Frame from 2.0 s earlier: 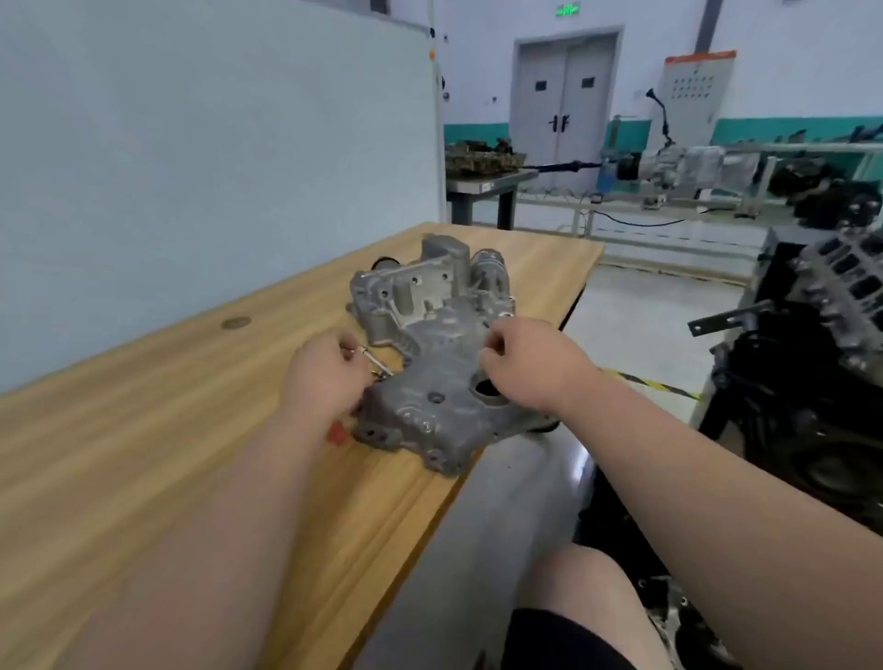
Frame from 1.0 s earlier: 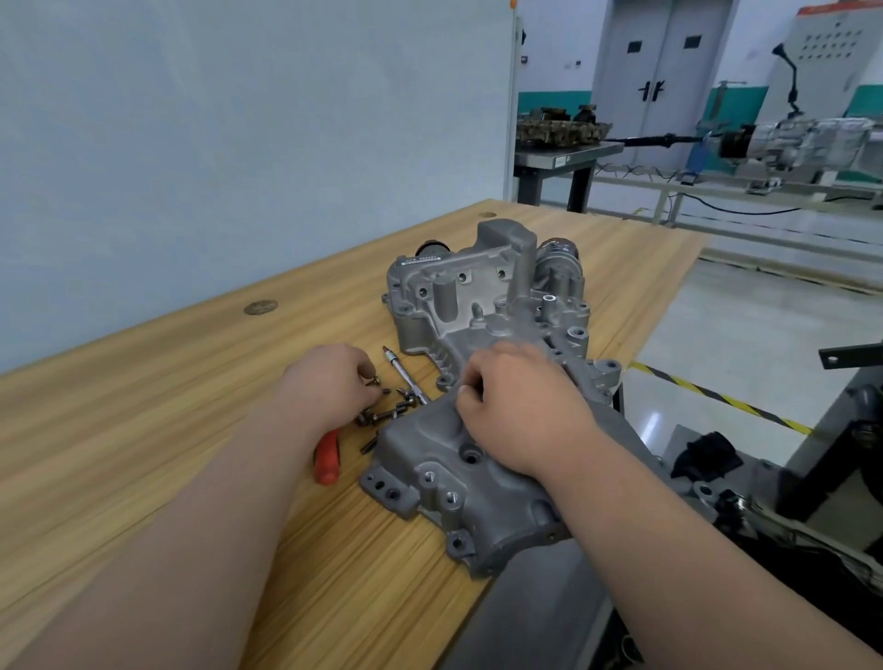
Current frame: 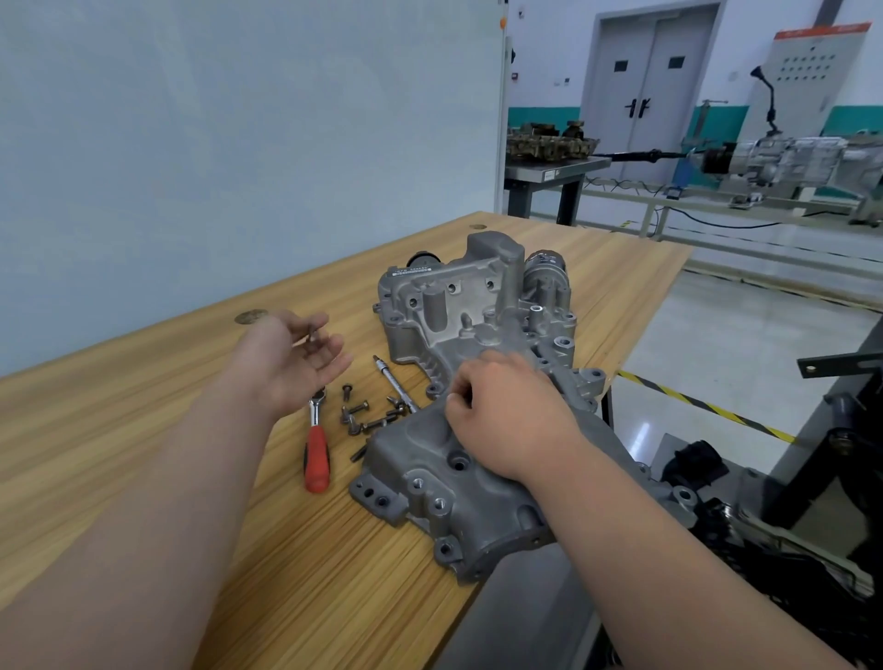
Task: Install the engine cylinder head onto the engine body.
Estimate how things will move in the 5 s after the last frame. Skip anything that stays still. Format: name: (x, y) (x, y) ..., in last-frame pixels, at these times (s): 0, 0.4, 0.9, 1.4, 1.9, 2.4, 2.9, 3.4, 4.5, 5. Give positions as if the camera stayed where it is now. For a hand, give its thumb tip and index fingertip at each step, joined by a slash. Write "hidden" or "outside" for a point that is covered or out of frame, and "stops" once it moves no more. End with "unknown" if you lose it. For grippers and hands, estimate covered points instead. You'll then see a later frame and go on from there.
grey metal engine timing cover: (486, 380) (486, 380) (486, 380) (487, 373) (544, 377) (528, 382) (526, 386) (586, 392) outside hidden
small metal bolt: (313, 336) (320, 332) (331, 327) hidden hidden hidden hidden hidden hidden hidden
small metal bolt: (346, 392) (343, 374) (338, 348) hidden hidden hidden hidden hidden hidden hidden
left hand: (311, 326)/(334, 321) (370, 394)/(363, 394) (331, 314)/(346, 314) (418, 350)/(423, 366) (470, 265)/(422, 290) (454, 274)/(438, 291) (420, 313)/(415, 325) (483, 284)/(477, 305) unknown
right hand: (449, 387)/(453, 396) (447, 387)/(454, 396) (477, 355)/(466, 375) (544, 453)/(561, 429) (627, 447)/(625, 400) (595, 362)/(620, 376) (608, 355)/(601, 378) (690, 366)/(685, 402) unknown

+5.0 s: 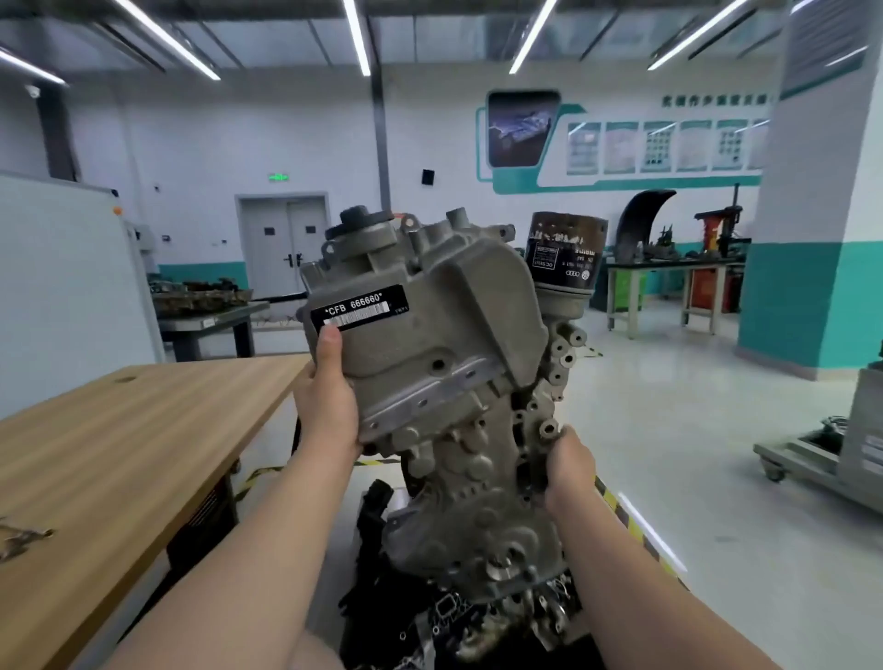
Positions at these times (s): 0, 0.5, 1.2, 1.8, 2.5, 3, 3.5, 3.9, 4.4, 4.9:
grey metal engine timing cover: (453, 394) (468, 429) (472, 423) (476, 420) (476, 433) (477, 423) (464, 434) (462, 443) (465, 444) (471, 447)
left hand: (326, 320)/(355, 341) (397, 341)/(401, 363) (398, 342)/(396, 365) (408, 355)/(410, 372) (413, 386)/(401, 390) (422, 384)/(406, 380) (408, 378)/(388, 390) (419, 510)/(430, 531) (423, 516)/(439, 573) (432, 529)/(422, 579)
right hand: (562, 429)/(538, 433) (508, 349)/(553, 326) (509, 345)/(548, 323) (518, 359)/(559, 334) (512, 379)/(551, 351) (515, 374)/(553, 349) (489, 369)/(529, 349) (490, 368)/(532, 350) (491, 367)/(523, 338) (503, 374)/(540, 343)

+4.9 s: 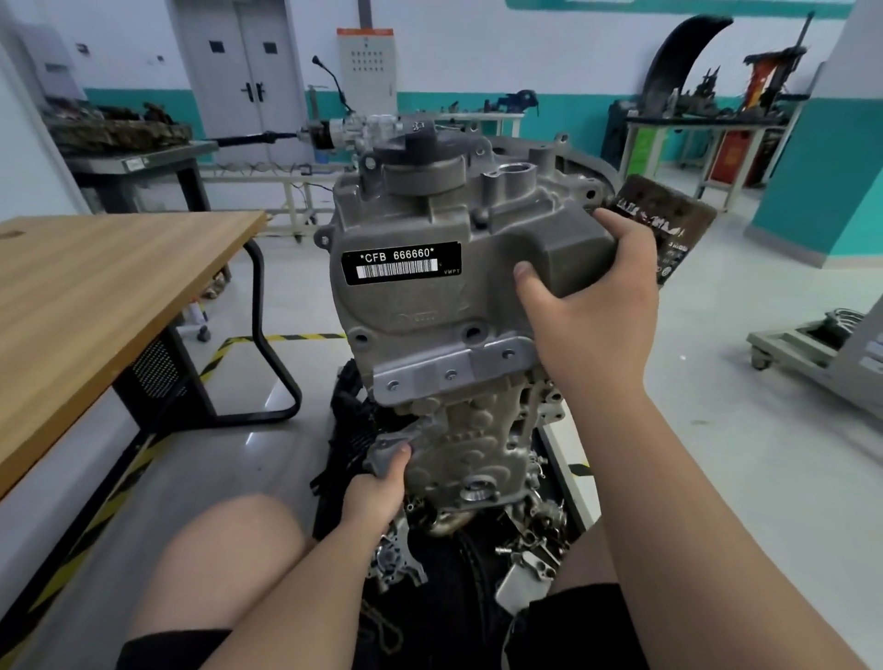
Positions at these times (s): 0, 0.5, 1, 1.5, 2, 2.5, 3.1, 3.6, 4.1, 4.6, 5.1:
grey metal engine timing cover: (458, 359) (500, 350) (500, 330) (503, 325) (505, 326) (498, 324) (480, 340) (487, 345) (495, 337) (502, 327) (501, 323)
left hand: (404, 444)/(390, 496) (409, 424)/(396, 475) (404, 419)/(398, 459) (411, 433)/(433, 483) (415, 406)/(439, 463) (423, 402)/(443, 449) (416, 400)/(439, 446) (421, 403)/(449, 443) (434, 394)/(460, 443) (433, 394)/(462, 433) (437, 384)/(471, 430)
right hand: (522, 259)/(593, 207) (601, 270)/(673, 237) (588, 242)/(649, 215) (590, 231)/(651, 209) (591, 226)/(654, 203) (652, 244)/(657, 219) (527, 436)/(522, 439) (519, 430)/(512, 420) (574, 372)/(580, 384) (588, 252)/(656, 209) (586, 245)/(648, 211)

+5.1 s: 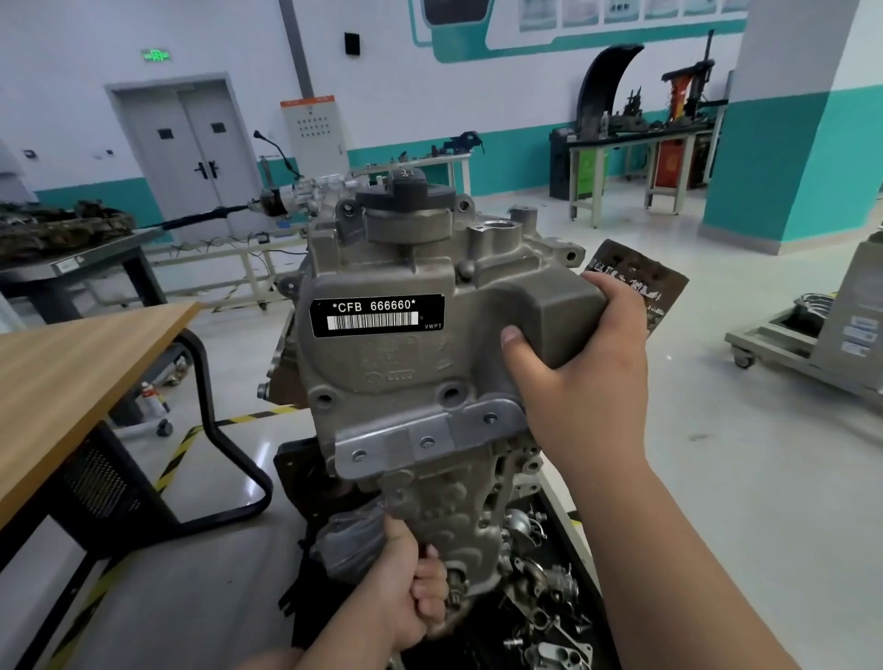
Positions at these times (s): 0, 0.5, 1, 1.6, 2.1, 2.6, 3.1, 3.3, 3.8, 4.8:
grey metal engine timing cover: (436, 421) (436, 423) (442, 420) (444, 421) (447, 412) (454, 415) (454, 413) (454, 413) (455, 417) (457, 423)
small metal bolt: hidden hidden (466, 537) (529, 506) hidden hidden hidden hidden hidden hidden
left hand: (384, 492)/(429, 548) (439, 510)/(443, 531) (428, 488)/(464, 518) (428, 492)/(451, 527) (423, 500)/(448, 532) (421, 491)/(445, 528) (419, 496)/(446, 530) (421, 497)/(448, 529) (420, 501)/(445, 533) (413, 499)/(447, 535)
right hand: (509, 327)/(574, 274) (504, 328)/(575, 272) (456, 537)/(458, 526) (559, 485)/(542, 491) (513, 553)/(507, 555) (516, 551)/(508, 564) (499, 561)/(494, 558) (497, 546)/(490, 549) (504, 536)/(495, 559) (501, 552)/(496, 574)

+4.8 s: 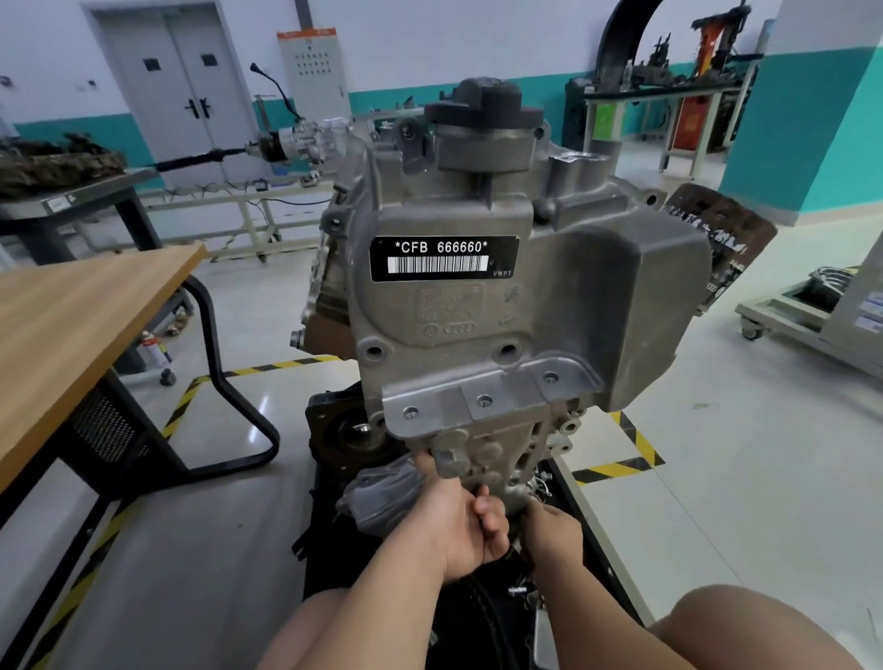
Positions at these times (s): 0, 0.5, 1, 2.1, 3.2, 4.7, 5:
left hand: (443, 454)/(481, 490) (446, 464)/(480, 490) (452, 453)/(480, 489) (454, 452)/(481, 487) (451, 455)/(482, 490) (460, 446)/(515, 479) (446, 443)/(522, 493)
right hand: (522, 507)/(520, 528) (536, 497)/(519, 524) (527, 504)/(517, 519) (521, 497)/(513, 514) (533, 497)/(517, 511) (507, 471)/(507, 478) (472, 523)/(468, 507)

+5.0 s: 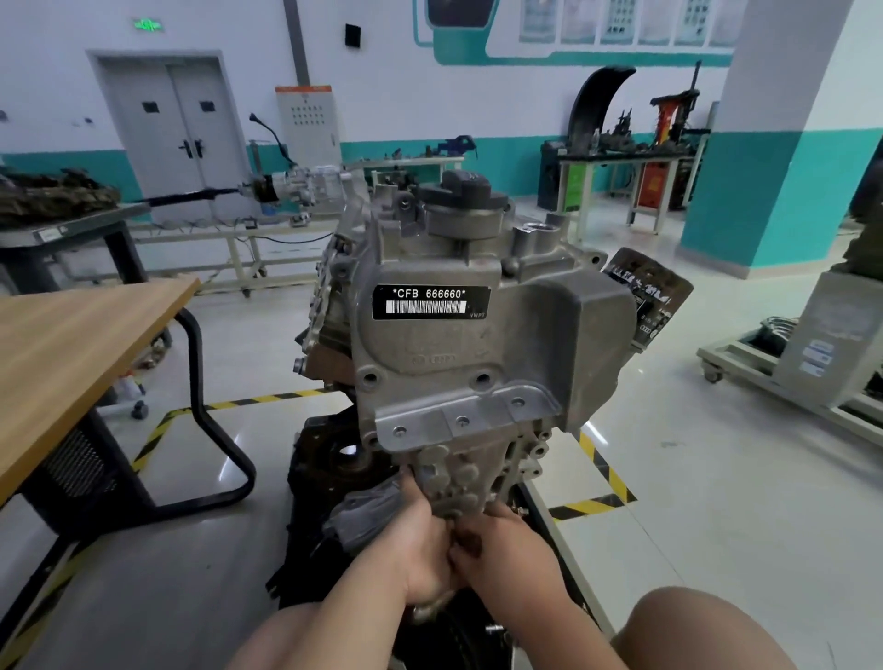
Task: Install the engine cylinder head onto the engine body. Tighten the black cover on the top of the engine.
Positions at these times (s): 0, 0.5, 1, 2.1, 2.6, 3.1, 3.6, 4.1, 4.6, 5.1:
small metal bolt: hidden (475, 508) (533, 254) hidden hidden hidden hidden hidden hidden hidden
left hand: (427, 464)/(496, 509) (464, 480)/(482, 488) (458, 275)/(435, 243) (470, 233)/(379, 176) (467, 242)/(385, 186) (463, 231)/(409, 200) (460, 233)/(415, 202) (419, 200)/(417, 202) (421, 206)/(423, 195) (423, 209)/(414, 216)
right hand: (450, 537)/(446, 524) (456, 513)/(458, 508) (530, 250)/(529, 242) (421, 170)/(397, 175) (424, 172)/(417, 180) (423, 172)/(436, 186) (414, 179)/(434, 195) (403, 181)/(409, 183) (421, 165)/(418, 162) (416, 162)/(410, 170)

